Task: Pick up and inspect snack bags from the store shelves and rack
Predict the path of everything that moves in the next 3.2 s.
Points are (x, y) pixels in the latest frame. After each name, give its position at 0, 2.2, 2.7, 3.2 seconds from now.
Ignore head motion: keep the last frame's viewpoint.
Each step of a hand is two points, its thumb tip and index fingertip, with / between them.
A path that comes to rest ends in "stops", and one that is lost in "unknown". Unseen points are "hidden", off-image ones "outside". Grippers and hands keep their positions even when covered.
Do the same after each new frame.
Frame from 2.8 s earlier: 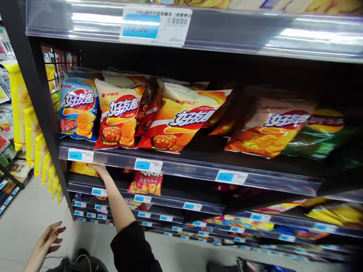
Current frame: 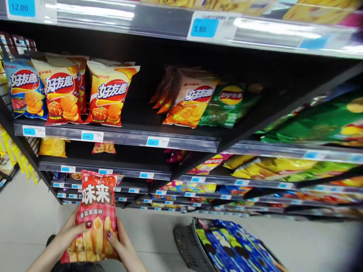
red checkered snack bag: (95, 217) (112, 226) (109, 235) (111, 238)
right hand: (108, 230)/(106, 215) (137, 232)/(125, 218) (144, 262)/(123, 226) (140, 250)/(125, 227)

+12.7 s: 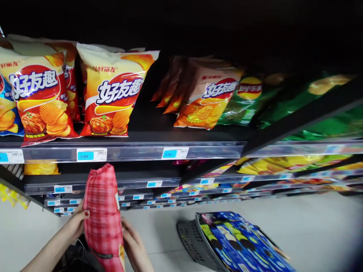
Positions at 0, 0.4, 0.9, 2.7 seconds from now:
red checkered snack bag: (104, 219) (109, 221) (109, 233) (111, 228)
left hand: (91, 211)/(93, 200) (101, 218)/(94, 188) (98, 209)/(96, 194) (95, 213)/(104, 215)
right hand: (122, 228)/(113, 218) (120, 237)/(116, 211) unknown

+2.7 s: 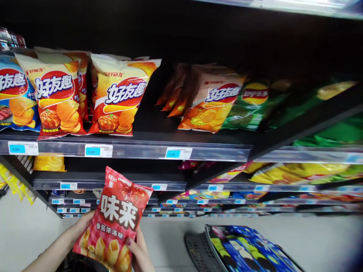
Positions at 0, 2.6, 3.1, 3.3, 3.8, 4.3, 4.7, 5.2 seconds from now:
red checkered snack bag: (115, 223) hidden hidden (140, 172) (118, 217) (116, 223) (126, 214) (115, 220)

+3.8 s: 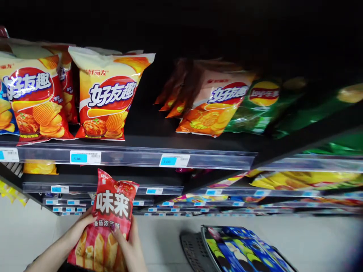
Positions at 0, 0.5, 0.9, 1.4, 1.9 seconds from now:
red checkered snack bag: (107, 224) (103, 232) (113, 223) (102, 229) (103, 226)
left hand: (99, 216)/(103, 203) (89, 237)/(97, 215) (96, 231)/(92, 198) (91, 213)/(89, 192) (82, 252)/(89, 192)
right hand: (115, 222)/(123, 208) (120, 229)/(111, 219) (116, 254)/(119, 214) (121, 225)/(115, 213) (122, 257)/(115, 217)

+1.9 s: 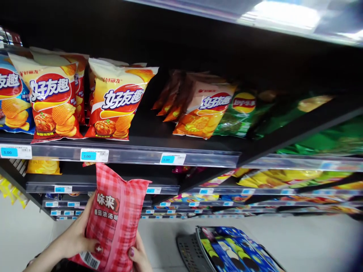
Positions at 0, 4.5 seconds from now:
red checkered snack bag: (112, 221) (97, 173)
left hand: (96, 243)/(96, 190) outside/(106, 262)
right hand: (132, 248)/(121, 213) (155, 163)/(154, 158)

